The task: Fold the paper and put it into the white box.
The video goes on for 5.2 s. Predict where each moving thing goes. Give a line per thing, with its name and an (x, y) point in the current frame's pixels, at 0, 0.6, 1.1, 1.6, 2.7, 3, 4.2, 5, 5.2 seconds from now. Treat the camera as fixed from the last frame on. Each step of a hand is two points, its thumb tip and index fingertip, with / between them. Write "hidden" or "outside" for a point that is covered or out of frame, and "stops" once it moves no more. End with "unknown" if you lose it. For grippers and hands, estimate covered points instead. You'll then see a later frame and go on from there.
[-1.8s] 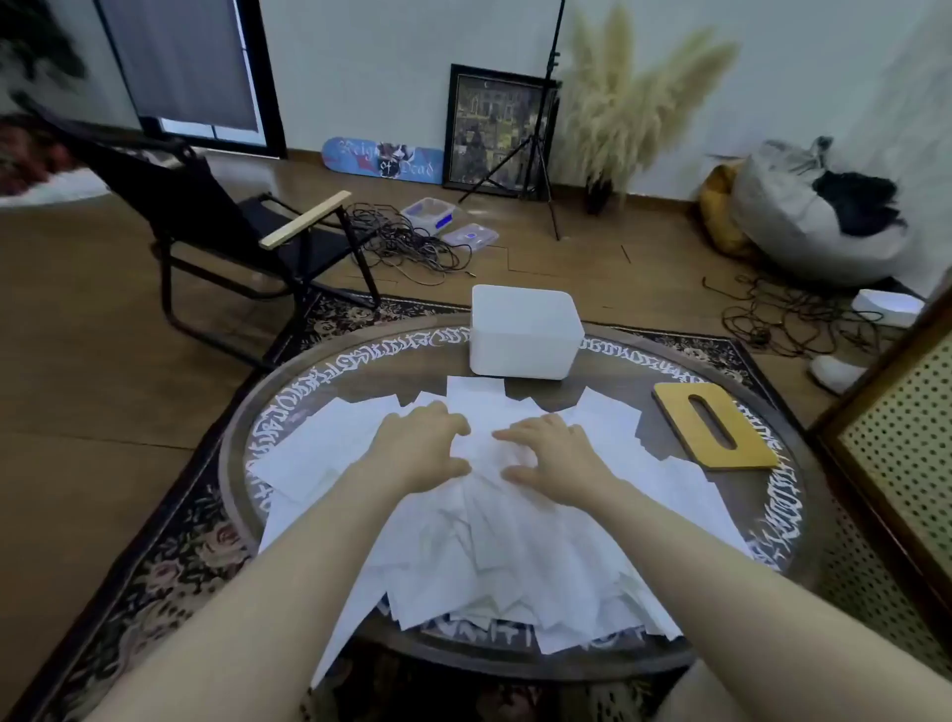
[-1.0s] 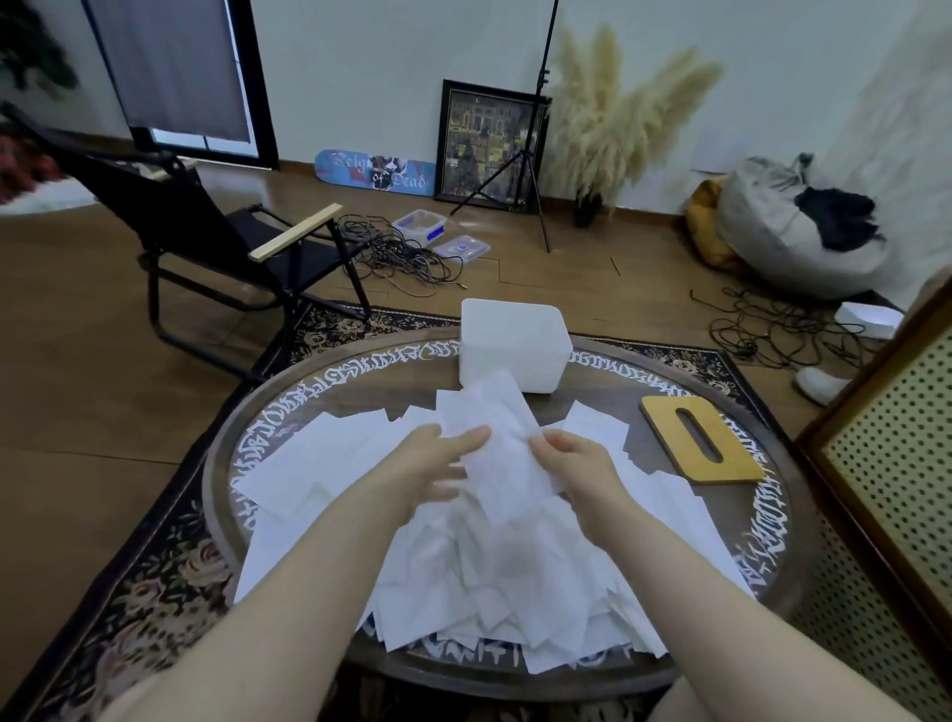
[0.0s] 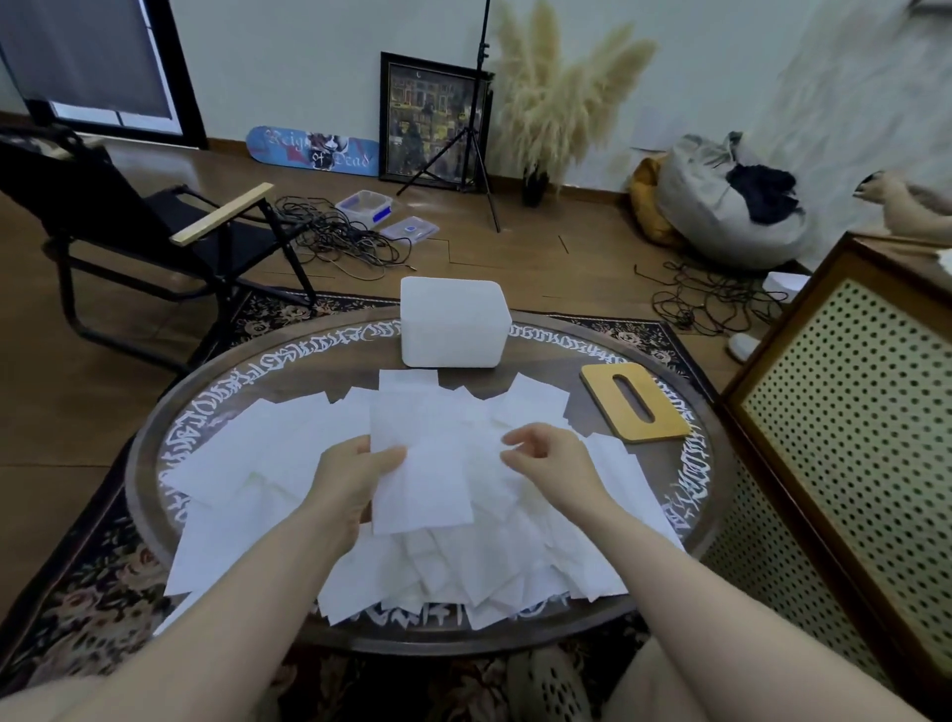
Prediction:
stack of white paper tissues: (421, 462) (417, 437) (413, 451) (424, 457) (459, 459) (462, 454) (477, 456) (478, 464) (495, 453)
left hand: (403, 450)/(406, 444) (400, 424)/(402, 414) (393, 442)/(399, 436) (415, 442)/(422, 447) (421, 436)/(451, 444) (419, 413)/(454, 433) (466, 448)/(467, 436) (462, 455)/(467, 442) (466, 451)/(475, 443)
right hand: (506, 453)/(504, 444) (509, 428)/(514, 418) (505, 398)/(496, 403) (424, 496)/(421, 491) (484, 435)/(483, 446) (486, 434)/(488, 444) (596, 491)/(626, 452) (587, 417)/(585, 410) (540, 429)/(536, 422)

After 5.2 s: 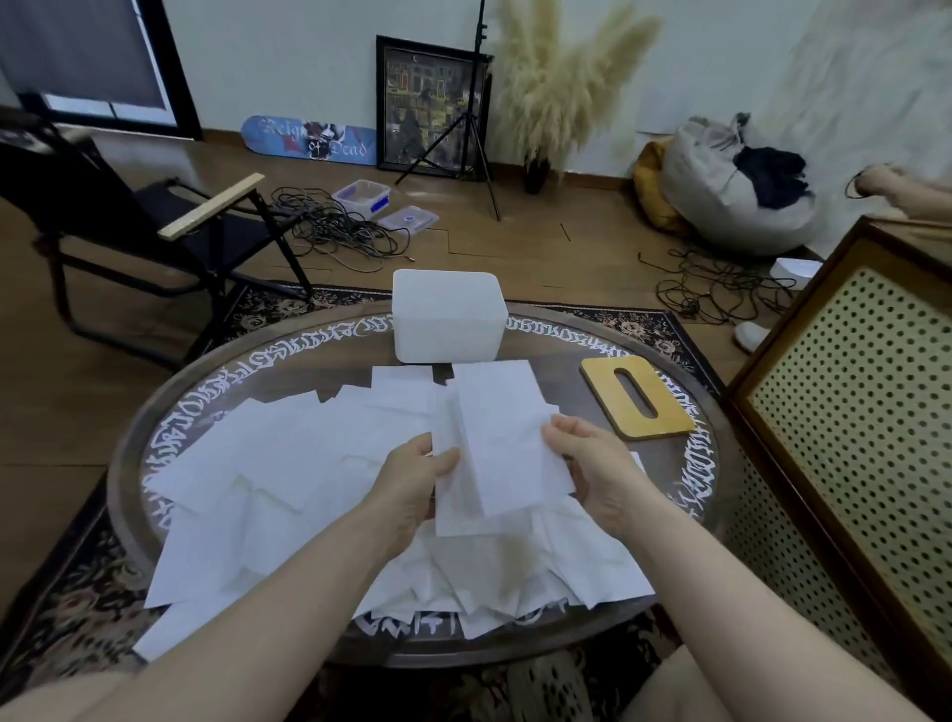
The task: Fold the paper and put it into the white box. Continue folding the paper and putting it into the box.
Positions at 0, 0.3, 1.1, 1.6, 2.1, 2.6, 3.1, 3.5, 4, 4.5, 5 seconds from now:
stack of white paper tissues: (488, 454) (481, 454) (449, 430) (455, 444) (458, 459) (452, 420) (447, 300) (449, 289) (449, 318) stops
left hand: (457, 453)/(467, 445) (453, 438)/(463, 434) (431, 425)/(423, 401) (413, 443)/(409, 413) (418, 468)/(417, 439) (406, 422)/(394, 411) (390, 300)/(390, 284) (402, 281)/(404, 281) (405, 295)/(407, 295) (412, 303)/(413, 293) (384, 396)/(389, 375)
right hand: (535, 429)/(531, 422) (510, 445)/(514, 443) (472, 459)/(477, 464) (501, 448)/(502, 439) (502, 468)/(497, 456) (508, 437)/(508, 422) (492, 313)/(494, 304) (487, 295)/(485, 297) (486, 297)/(486, 286) (478, 303)/(474, 300) (447, 402)/(447, 388)

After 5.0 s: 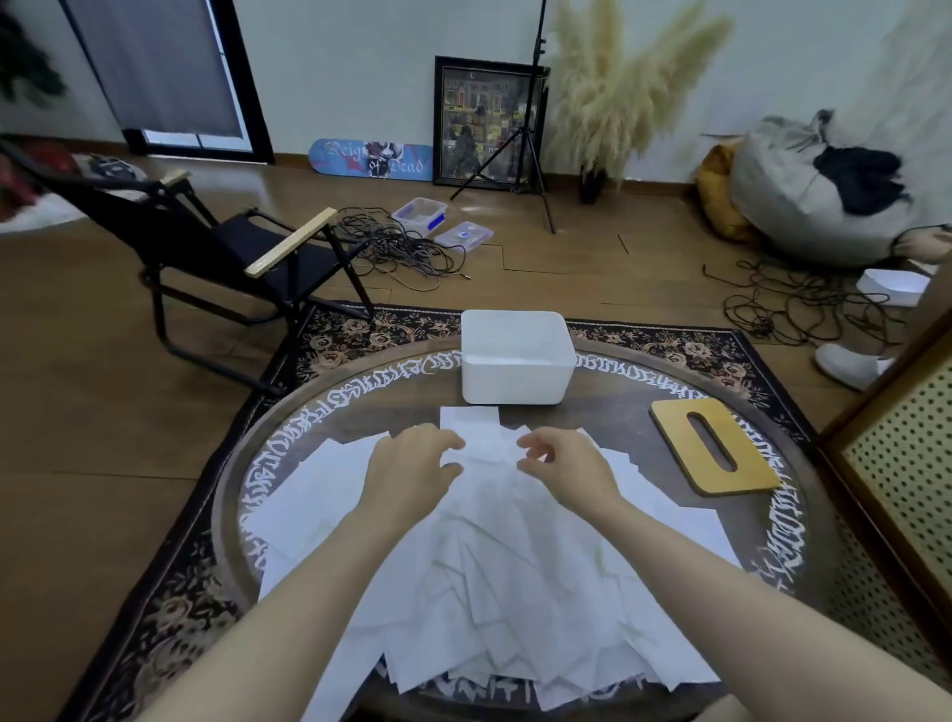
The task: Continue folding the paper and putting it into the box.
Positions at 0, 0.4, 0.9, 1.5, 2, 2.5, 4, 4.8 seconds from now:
stack of white paper tissues: (503, 499) (503, 499) (507, 536) (426, 506) (397, 513) (435, 509) (512, 501) (506, 510)
left hand: (460, 455)/(464, 432) (441, 506)/(445, 473) (481, 521)/(474, 531) (396, 493)/(398, 486) (366, 492)/(369, 487) (403, 491)/(408, 485) (468, 488)/(487, 482) (487, 498)/(494, 486)
right hand: (520, 458)/(518, 442) (527, 506)/(551, 485) (518, 524)/(518, 526) (513, 480)/(512, 458) (501, 464)/(505, 466) (567, 523)/(569, 521) (546, 501)/(552, 504) (549, 507)/(555, 506)

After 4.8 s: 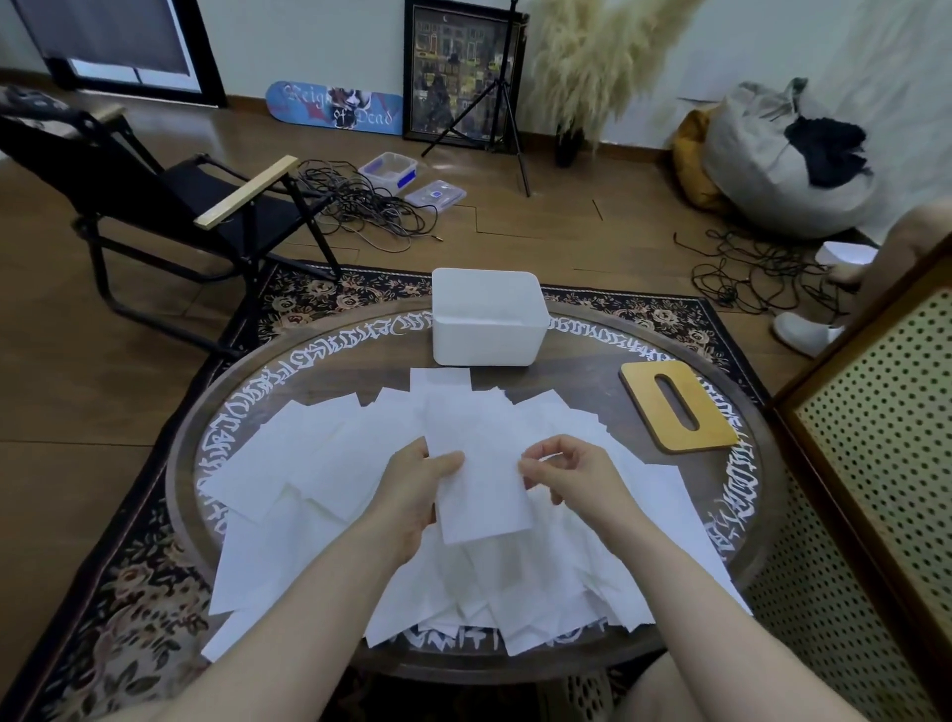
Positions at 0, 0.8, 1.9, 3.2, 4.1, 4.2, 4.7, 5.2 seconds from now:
stack of white paper tissues: (478, 469) (459, 469) (460, 470) (483, 463) (488, 423) (484, 436) (476, 462) (471, 455)
left hand: (459, 457)/(467, 445) (440, 455)/(449, 444) (440, 455)/(446, 445) (437, 428)/(467, 438) (441, 440)/(441, 413) (440, 456)/(444, 423) (443, 481)/(441, 434) (437, 474)/(428, 470)
right hand: (521, 464)/(527, 463) (582, 487)/(611, 471) (607, 464)/(596, 461) (510, 452)/(513, 451) (532, 446)/(530, 445) (532, 449)/(529, 451) (519, 479)/(512, 471) (524, 473)/(535, 486)

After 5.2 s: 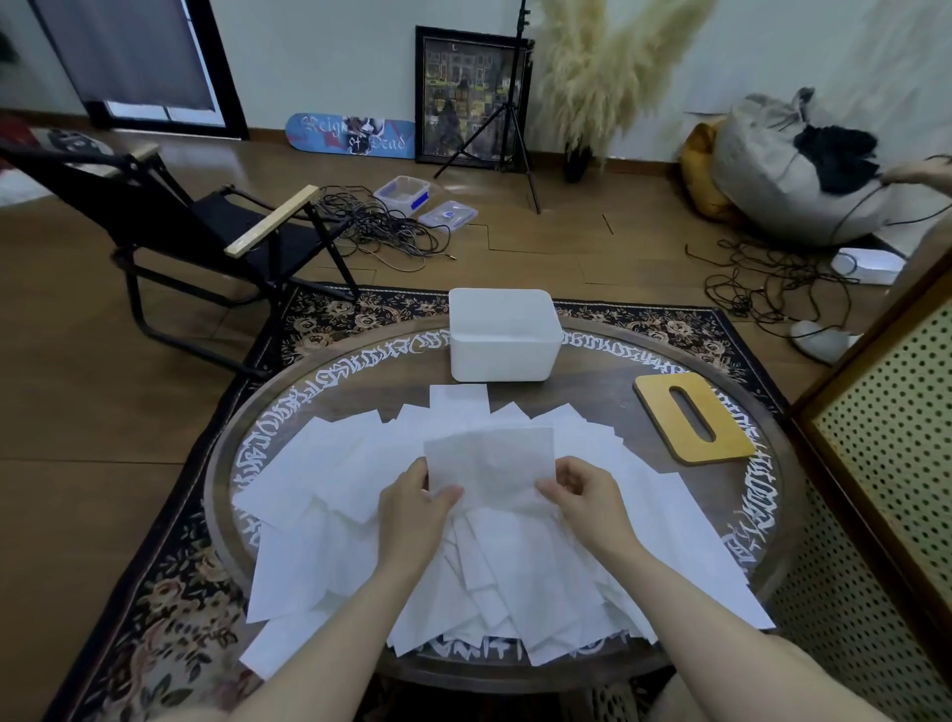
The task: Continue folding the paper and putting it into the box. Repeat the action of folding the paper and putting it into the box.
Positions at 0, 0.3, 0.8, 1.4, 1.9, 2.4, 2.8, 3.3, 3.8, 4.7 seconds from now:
stack of white paper tissues: (489, 467) (495, 421) (504, 322) (508, 324) (512, 330) (503, 335) stops
stack of white paper tissues: hidden hidden hidden hidden hidden (527, 552) (527, 552) (523, 561) (488, 526) (427, 523)
left hand: (458, 486)/(449, 482) (455, 423)/(448, 421) (459, 325)/(460, 323) (464, 316)/(474, 311) (478, 316)/(474, 315) (466, 389)/(466, 385) (472, 460)/(472, 441) (467, 548)/(467, 517) (467, 511)/(438, 497) (411, 519)/(414, 504)
right hand: (542, 484)/(552, 497) (545, 435)/(545, 431) (551, 328)/(551, 327) (552, 315)/(547, 303) (558, 316)/(542, 312) (555, 401)/(536, 391) (547, 501)/(548, 482) (544, 542)/(562, 535) (516, 508)/(519, 520) (514, 523)/(536, 499)

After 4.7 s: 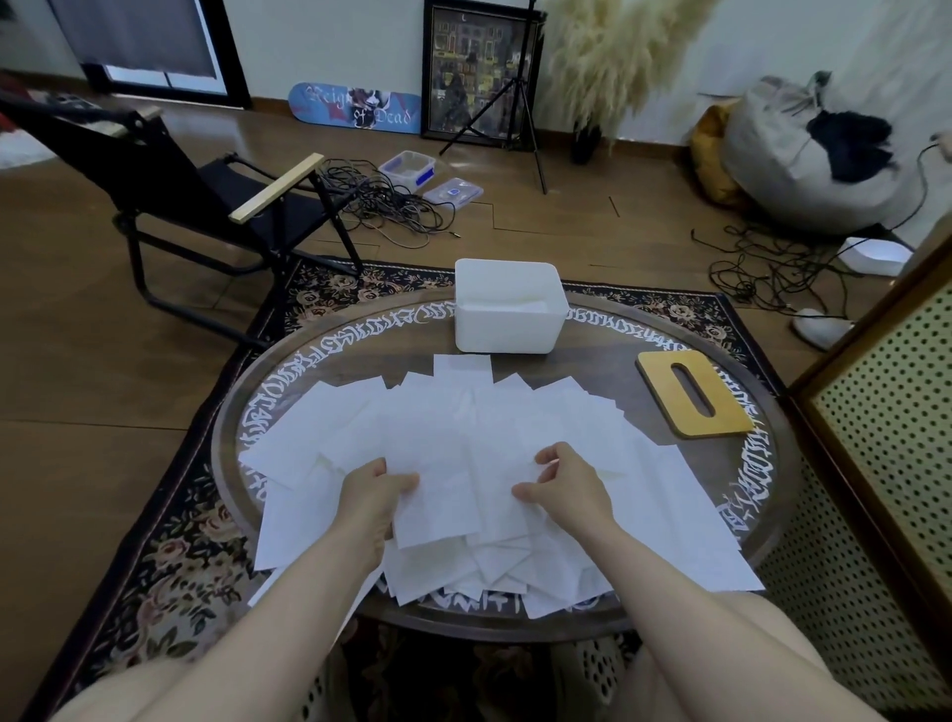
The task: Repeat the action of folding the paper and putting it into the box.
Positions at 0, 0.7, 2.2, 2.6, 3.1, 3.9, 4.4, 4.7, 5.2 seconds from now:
stack of white paper tissues: (431, 481) (433, 489) (514, 478) (465, 458) (464, 466) (492, 458) (494, 467) (511, 469) (510, 474)
left hand: (415, 478)/(419, 464) (409, 482)/(415, 474) (488, 451)/(500, 453) (443, 455)/(449, 441) (440, 460)/(447, 448) (459, 460)/(471, 444) (453, 465)/(470, 449) (468, 473)/(487, 464) (491, 468)/(496, 448)
right hand: (516, 486)/(537, 464) (528, 467)/(528, 480) (536, 487)/(552, 490) (602, 453)/(621, 442) (607, 453)/(609, 461) (540, 464)/(541, 462) (560, 448)/(570, 463) (542, 459)/(539, 461) (538, 466)/(550, 463)

